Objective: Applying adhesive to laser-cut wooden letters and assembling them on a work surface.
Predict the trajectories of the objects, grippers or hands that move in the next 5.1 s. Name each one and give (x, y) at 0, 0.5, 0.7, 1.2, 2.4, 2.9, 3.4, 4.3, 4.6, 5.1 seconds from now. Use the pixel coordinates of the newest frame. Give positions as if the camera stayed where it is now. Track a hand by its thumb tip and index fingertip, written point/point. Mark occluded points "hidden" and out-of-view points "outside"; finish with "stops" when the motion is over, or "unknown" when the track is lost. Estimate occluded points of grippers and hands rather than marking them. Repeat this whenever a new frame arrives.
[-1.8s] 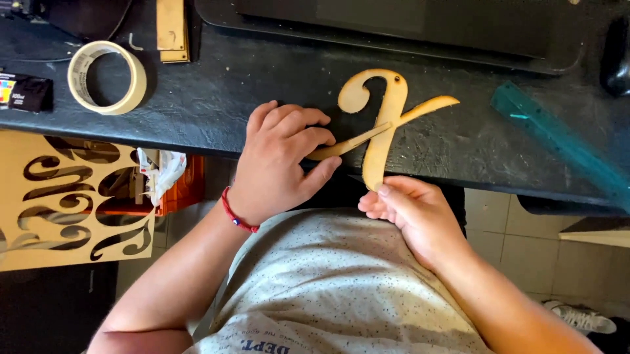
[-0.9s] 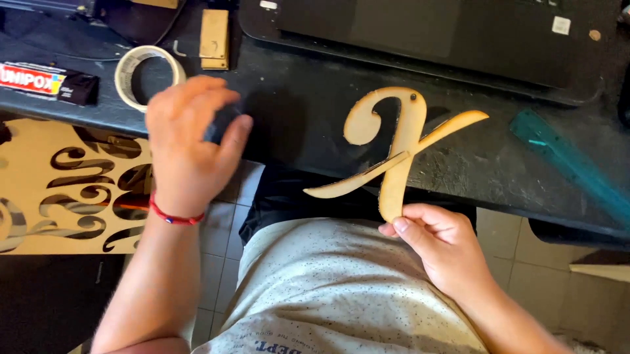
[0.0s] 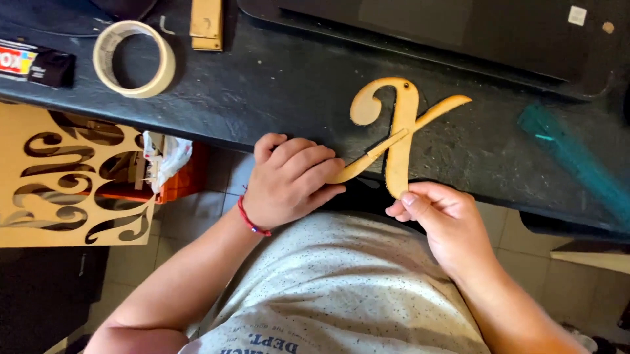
wooden script letter X: (403, 132) (401, 131) (400, 129) (398, 123) (398, 125) (397, 136) (395, 131) (405, 117) (403, 122) (401, 125)
left hand: (346, 185)/(340, 164) (349, 179)/(340, 159) (349, 174)/(341, 157) (347, 170)/(340, 158) (344, 170)/(344, 168) (338, 185)/(344, 172) (347, 177)/(347, 162) (349, 167)/(345, 166) (351, 165)/(345, 167) (348, 171)/(344, 152)
right hand: (404, 196)/(391, 199) (427, 196)/(419, 191) (404, 176)/(395, 162) (386, 160)/(373, 150) (385, 164)/(370, 152) (410, 178)/(378, 156) (400, 179)/(370, 156) (386, 167)/(372, 158) (383, 167)/(372, 165) (441, 159)/(407, 147)

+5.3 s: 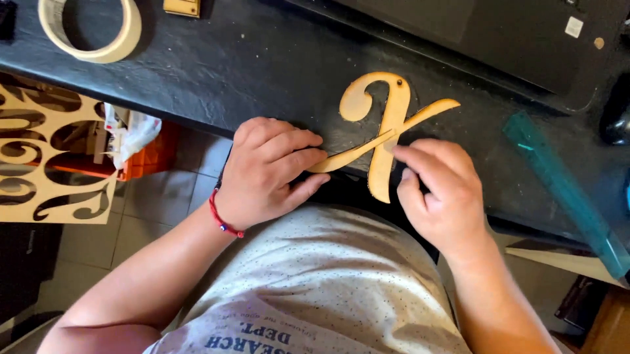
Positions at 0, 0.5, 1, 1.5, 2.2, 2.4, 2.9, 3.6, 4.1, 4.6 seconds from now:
small thin wooden strip: (376, 142) (376, 142) (387, 138) (381, 133) (374, 133) (376, 134) (369, 126) (370, 132) (370, 138) (372, 138)
left hand: (329, 175)/(324, 157) (338, 171)/(331, 156) (371, 147)/(355, 148) (361, 139)/(350, 145) (362, 137)/(342, 144) (359, 144)/(340, 143) (338, 117)/(319, 125) (333, 164)/(327, 151) (337, 170)/(327, 159) (336, 171)/(328, 157)
right hand: (412, 165)/(393, 150) (386, 171)/(381, 118) (386, 176)/(390, 115) (382, 166)/(391, 124) (380, 160)/(381, 131) (381, 162)/(387, 122) (379, 160)/(392, 113) (372, 166)/(388, 99) (377, 169)/(379, 123) (377, 167)/(384, 131)

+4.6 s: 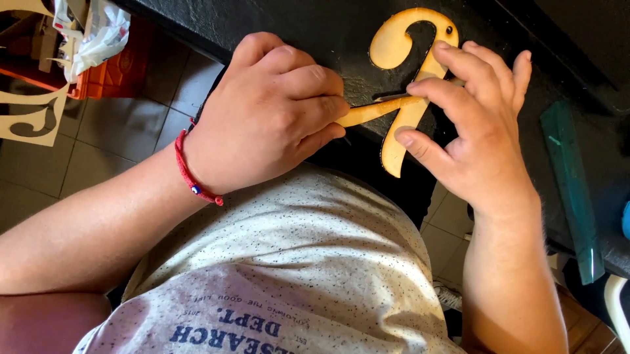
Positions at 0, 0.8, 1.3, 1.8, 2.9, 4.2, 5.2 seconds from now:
wooden script letter X: (417, 98) (418, 96) (417, 95) (418, 93) (420, 73) (409, 70) (418, 67)
left hand: (349, 128)/(343, 109) (345, 122)/(343, 101) (345, 120)/(340, 102) (345, 124)/(341, 102) (348, 87)/(341, 97) (347, 101)/(342, 111) (357, 89)/(354, 95)
right hand: (396, 133)/(412, 91) (396, 130)/(411, 87) (425, 99)/(427, 80) (430, 84)/(423, 87) (395, 128)/(393, 108) (417, 113)/(388, 126) (408, 112)/(390, 110)

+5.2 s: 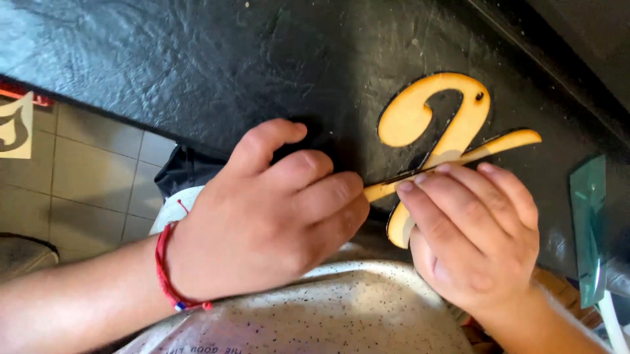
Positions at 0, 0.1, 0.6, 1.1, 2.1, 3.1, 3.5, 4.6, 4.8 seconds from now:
wooden script letter X: (440, 165) (442, 169) (450, 175) (452, 182) (445, 177) stops
small thin wooden strip: (413, 177) (413, 177) (419, 189) (425, 189) (422, 187) (422, 184) (416, 180) (410, 179) (408, 179)
left hand: (365, 198)/(361, 199) (366, 201)/(368, 201) (39, 192)/outside (218, 274)/(172, 261) (405, 189)/(438, 186) (413, 183)/(417, 181) (405, 182)/(430, 178) (395, 182)/(419, 173) (401, 183)/(411, 173)
right hand: (423, 198)/(401, 192) (419, 197)/(402, 191) (446, 220)/(409, 205) (485, 255)/(474, 253) (433, 221)/(419, 223) (435, 217)/(418, 217) (431, 219)/(416, 219) (317, 274)/(329, 223) (319, 273)/(331, 222)

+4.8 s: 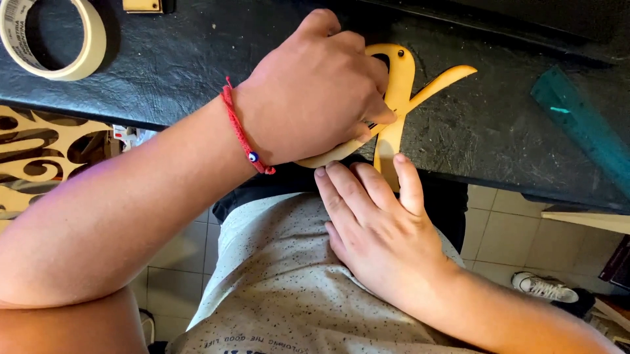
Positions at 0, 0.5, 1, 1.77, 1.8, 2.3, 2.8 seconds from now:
left hand: (372, 130)/(379, 121) (367, 135)/(383, 115) (376, 133)/(374, 109) (381, 125)/(362, 108) (383, 126)/(362, 106) (373, 121)/(388, 122) (374, 106)/(382, 125)
right hand: (331, 224)/(323, 170) (331, 225)/(322, 170) (330, 224)/(322, 170) (331, 225)/(321, 176) (333, 225)/(325, 178) (370, 202)/(365, 163) (367, 195)/(359, 163)

